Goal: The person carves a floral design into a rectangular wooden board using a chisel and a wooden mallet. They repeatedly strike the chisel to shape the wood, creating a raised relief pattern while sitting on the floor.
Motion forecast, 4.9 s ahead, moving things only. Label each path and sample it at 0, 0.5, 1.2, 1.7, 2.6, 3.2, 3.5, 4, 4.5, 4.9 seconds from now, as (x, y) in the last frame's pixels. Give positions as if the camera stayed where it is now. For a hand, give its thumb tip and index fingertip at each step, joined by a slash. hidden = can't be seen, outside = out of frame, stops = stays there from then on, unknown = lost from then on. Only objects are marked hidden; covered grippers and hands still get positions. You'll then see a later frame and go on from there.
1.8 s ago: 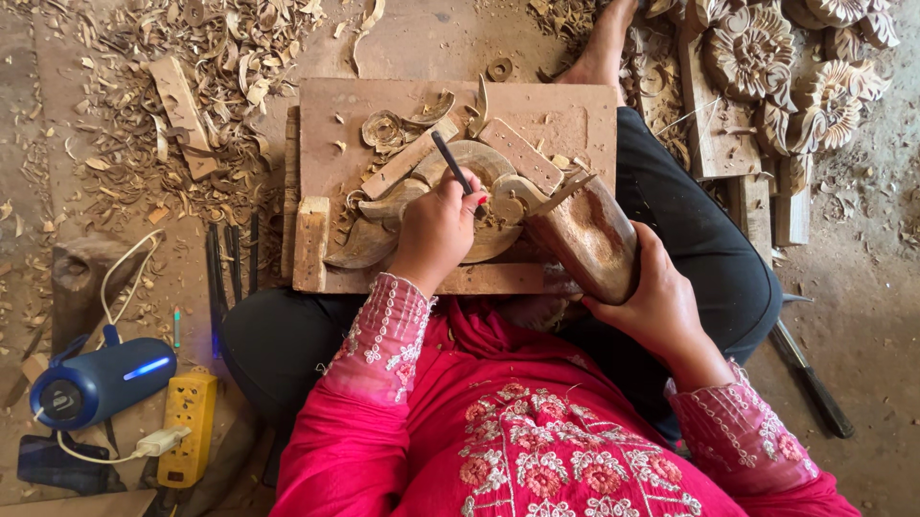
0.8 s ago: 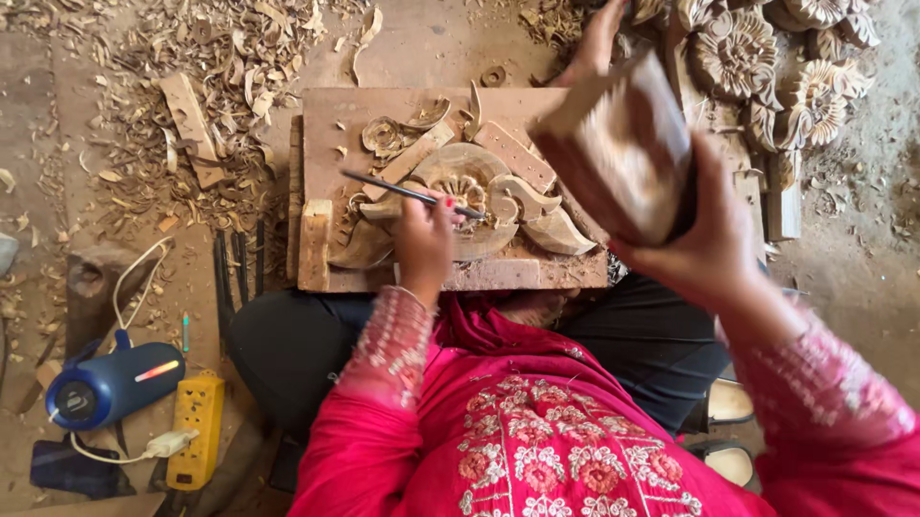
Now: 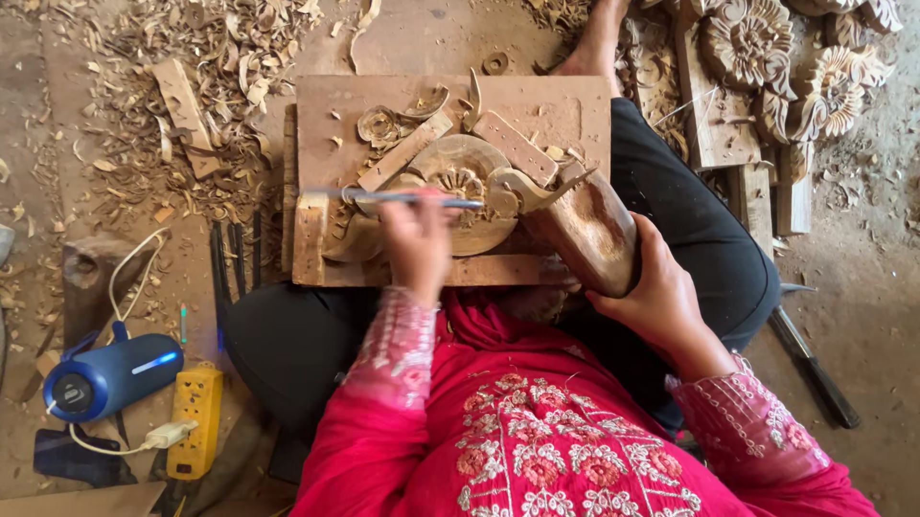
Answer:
thin dark metal chisel: (402, 197) (404, 195) (468, 169) (459, 179) (442, 196) (419, 246) (407, 272) (576, 228) (564, 188) (557, 192)
worn wooden block mallet: (586, 233) (586, 232) (539, 75) (611, 69) (625, 103) (530, 143) (623, 172) (694, 212) (757, 175) (675, 179)
left hand: (442, 195)/(435, 198) (448, 199)/(436, 202) (479, 193)/(471, 197) (488, 220)/(477, 224) (473, 203)/(466, 202) (473, 207)/(468, 204) (454, 276)/(448, 276) (593, 241)/(579, 230) (586, 181)/(561, 207) (585, 180)/(563, 198)
right hand: (590, 294)/(634, 212) (591, 294)/(636, 213) (570, 139)/(582, 91) (604, 160)/(688, 42) (617, 205)/(756, 67) (569, 178)/(561, 103) (628, 237)/(684, 143) (664, 276)/(757, 205) (699, 251)/(810, 148) (675, 237)/(739, 112)

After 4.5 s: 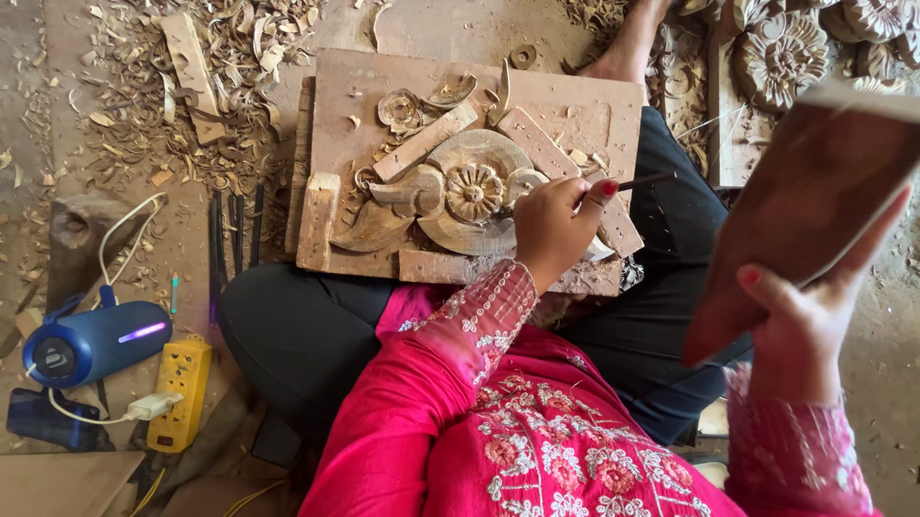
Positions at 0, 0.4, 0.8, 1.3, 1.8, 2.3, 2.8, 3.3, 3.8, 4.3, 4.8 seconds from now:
thin dark metal chisel: (589, 194) (581, 197) (587, 281) (435, 194) (475, 198) (396, 221) (456, 178) (455, 173) (460, 172) (482, 173) (385, 150)
worn wooden block mallet: (805, 208) (713, 200) (690, 248) (670, 248) (723, 142) (655, 165) (671, 183) (818, 117) (769, 125) (766, 90) (671, 166)
left hand: (615, 190)/(582, 212) (614, 189)/(586, 204) (603, 304)/(584, 282) (475, 203)/(467, 201) (491, 203)/(486, 201) (440, 223)/(430, 226) (480, 202)/(472, 197) (479, 200)/(475, 197) (482, 201)/(475, 197) (489, 206)/(482, 205) (437, 164)/(430, 163)
right hand: (733, 282)/(864, 185) (707, 262)/(792, 136) (678, 293)/(740, 197) (654, 296)/(720, 203) (619, 243)/(776, 125) (631, 256)/(741, 131) (646, 270)/(761, 159) (739, 189)/outside (707, 194)/(914, 101) (641, 132)/(799, 21) (647, 258)/(766, 152)

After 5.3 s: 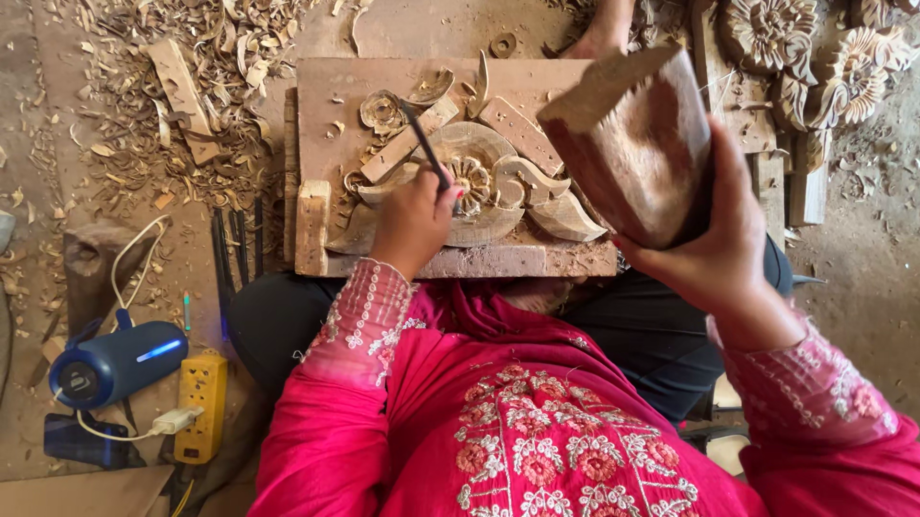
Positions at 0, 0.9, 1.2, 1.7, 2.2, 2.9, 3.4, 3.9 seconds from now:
thin dark metal chisel: (427, 151) (476, 191) (377, 264) (432, 194) (407, 210) (354, 258) (388, 318) (388, 318)
worn wooden block mallet: (632, 148) (583, 122) (607, 177) (620, 154) (572, 122) (637, 203) (624, 208) hidden
left hand: (457, 186)/(446, 181) (460, 206)/(467, 193) (443, 238)/(440, 237) (459, 204)/(456, 204) (441, 211)/(439, 212) (456, 220)/(456, 212) (458, 212)/(438, 217) (111, 462)/(61, 464)
right hand: (626, 235)/(728, 123) (607, 166)/(618, 114) (611, 240)/(671, 149) (618, 236)/(716, 138) (588, 192)/(645, 83) (630, 268)/(684, 184) (612, 255)/(656, 181) unknown

